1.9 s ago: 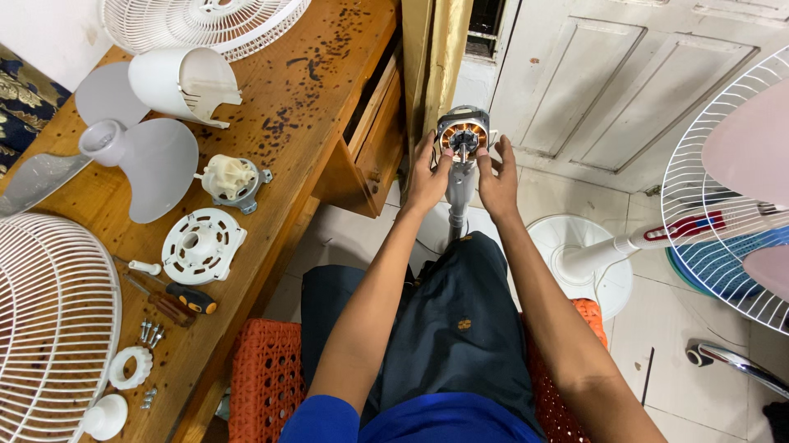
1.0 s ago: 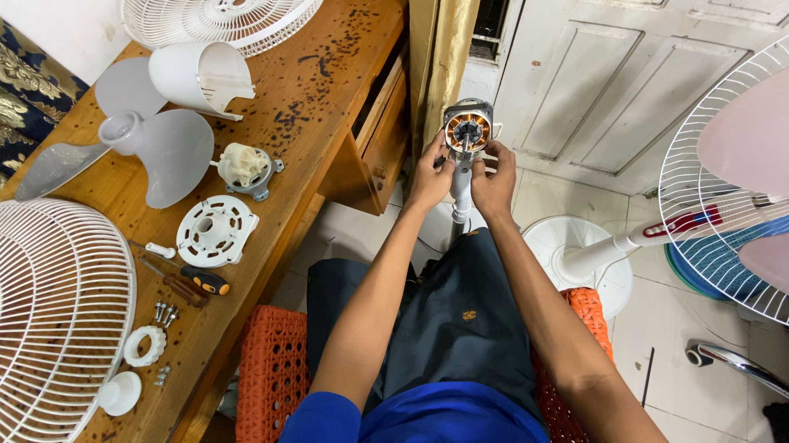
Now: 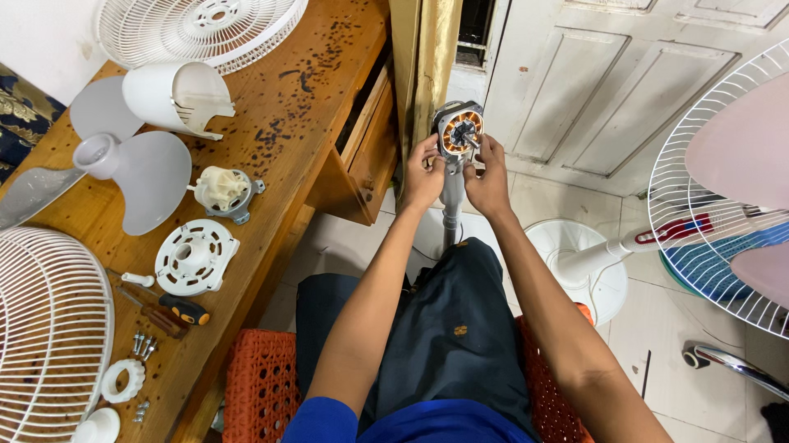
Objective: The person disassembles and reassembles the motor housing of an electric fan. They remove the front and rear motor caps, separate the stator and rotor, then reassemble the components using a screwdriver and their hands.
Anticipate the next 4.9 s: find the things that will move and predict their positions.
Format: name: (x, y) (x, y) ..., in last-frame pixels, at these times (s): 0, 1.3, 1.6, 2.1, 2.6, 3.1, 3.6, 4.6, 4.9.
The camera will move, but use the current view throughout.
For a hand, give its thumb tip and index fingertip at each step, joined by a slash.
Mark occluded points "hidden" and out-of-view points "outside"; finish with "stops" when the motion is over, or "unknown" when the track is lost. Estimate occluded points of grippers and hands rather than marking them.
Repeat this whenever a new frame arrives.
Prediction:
grey metal motor cap with white gearbox: (224, 192) (224, 192) (224, 192) (214, 193) (227, 188) (314, 185) (406, 189) (475, 160) (476, 160)
left hand: (441, 160)/(438, 135) (344, 212)/(347, 199) (263, 221)/(261, 212) (236, 238)/(231, 230) (232, 234)/(230, 228) (292, 212)/(284, 197) (378, 199)/(374, 182) (437, 187)/(441, 169) (441, 184)/(443, 159)
right hand: (468, 167)/(479, 134) (372, 204)/(365, 210) (289, 193)/(288, 185) (210, 215)/(210, 159) (219, 202)/(229, 161) (305, 196)/(326, 161) (393, 211)/(417, 173) (451, 175)/(499, 133) (451, 174)/(498, 132)

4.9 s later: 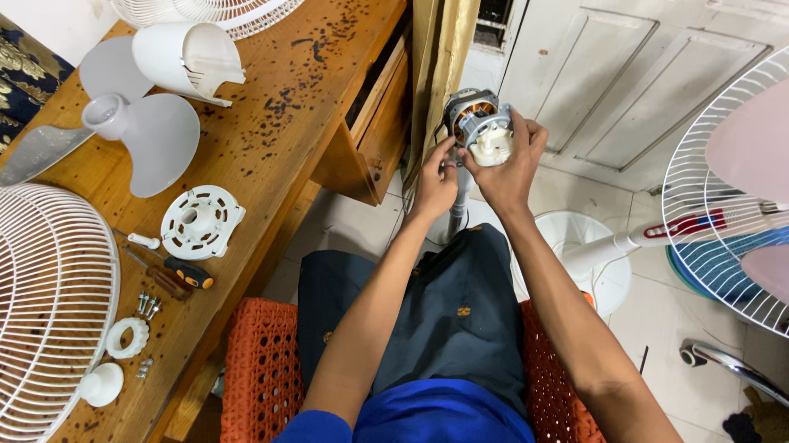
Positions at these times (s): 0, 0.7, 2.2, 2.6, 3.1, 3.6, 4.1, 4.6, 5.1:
grey metal motor cap with white gearbox: (488, 139) (486, 140) (492, 141) (499, 140) (504, 141) (520, 149) (530, 153) (529, 144) (515, 139)
fan motor with copper windings: (470, 116) (469, 112) (473, 118) (474, 118) (474, 120) (481, 128) (481, 131) (482, 131) (487, 129)
left hand: (451, 164)/(454, 138) (468, 154)/(471, 140) (462, 175)/(457, 146) (456, 170)/(460, 148) (455, 122)/(459, 95) (476, 129)/(464, 114) (489, 133)/(462, 109) (485, 137)/(461, 115) (480, 138)/(464, 110)
right hand: (462, 153)/(513, 111) (469, 159)/(509, 114) (476, 166)/(516, 116) (477, 159)/(521, 118) (494, 157)/(516, 127) (523, 157)/(525, 129) (536, 173)/(538, 137) (522, 165)/(532, 128) (506, 156)/(520, 123)

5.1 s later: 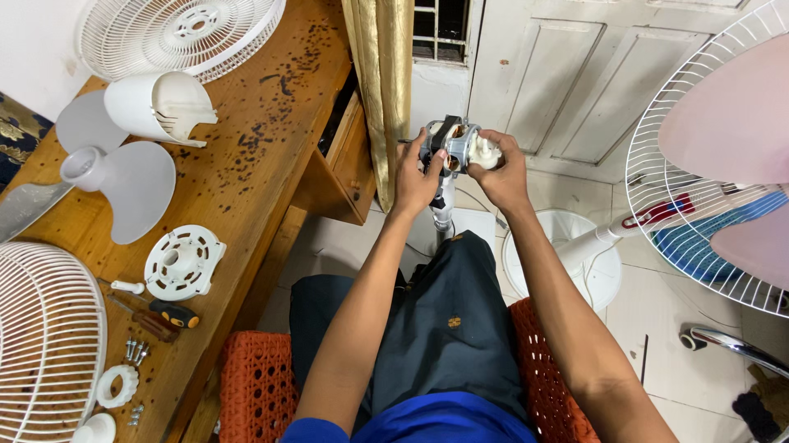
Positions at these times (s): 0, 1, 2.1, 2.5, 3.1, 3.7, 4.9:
grey metal motor cap with white gearbox: (477, 150) (465, 149) (454, 161) (445, 166) stops
left hand: (443, 153)/(425, 128) (436, 155)/(430, 128) (426, 148)/(427, 133) (423, 148)/(429, 132) (431, 163)/(419, 138) (437, 162)/(418, 143) (448, 153)/(430, 136)
right hand: (470, 167)/(478, 135) (460, 165)/(470, 132) (477, 141)/(473, 132) (452, 145)/(455, 129) (452, 135)/(451, 128) (468, 124)/(448, 135) (470, 117)/(447, 130)

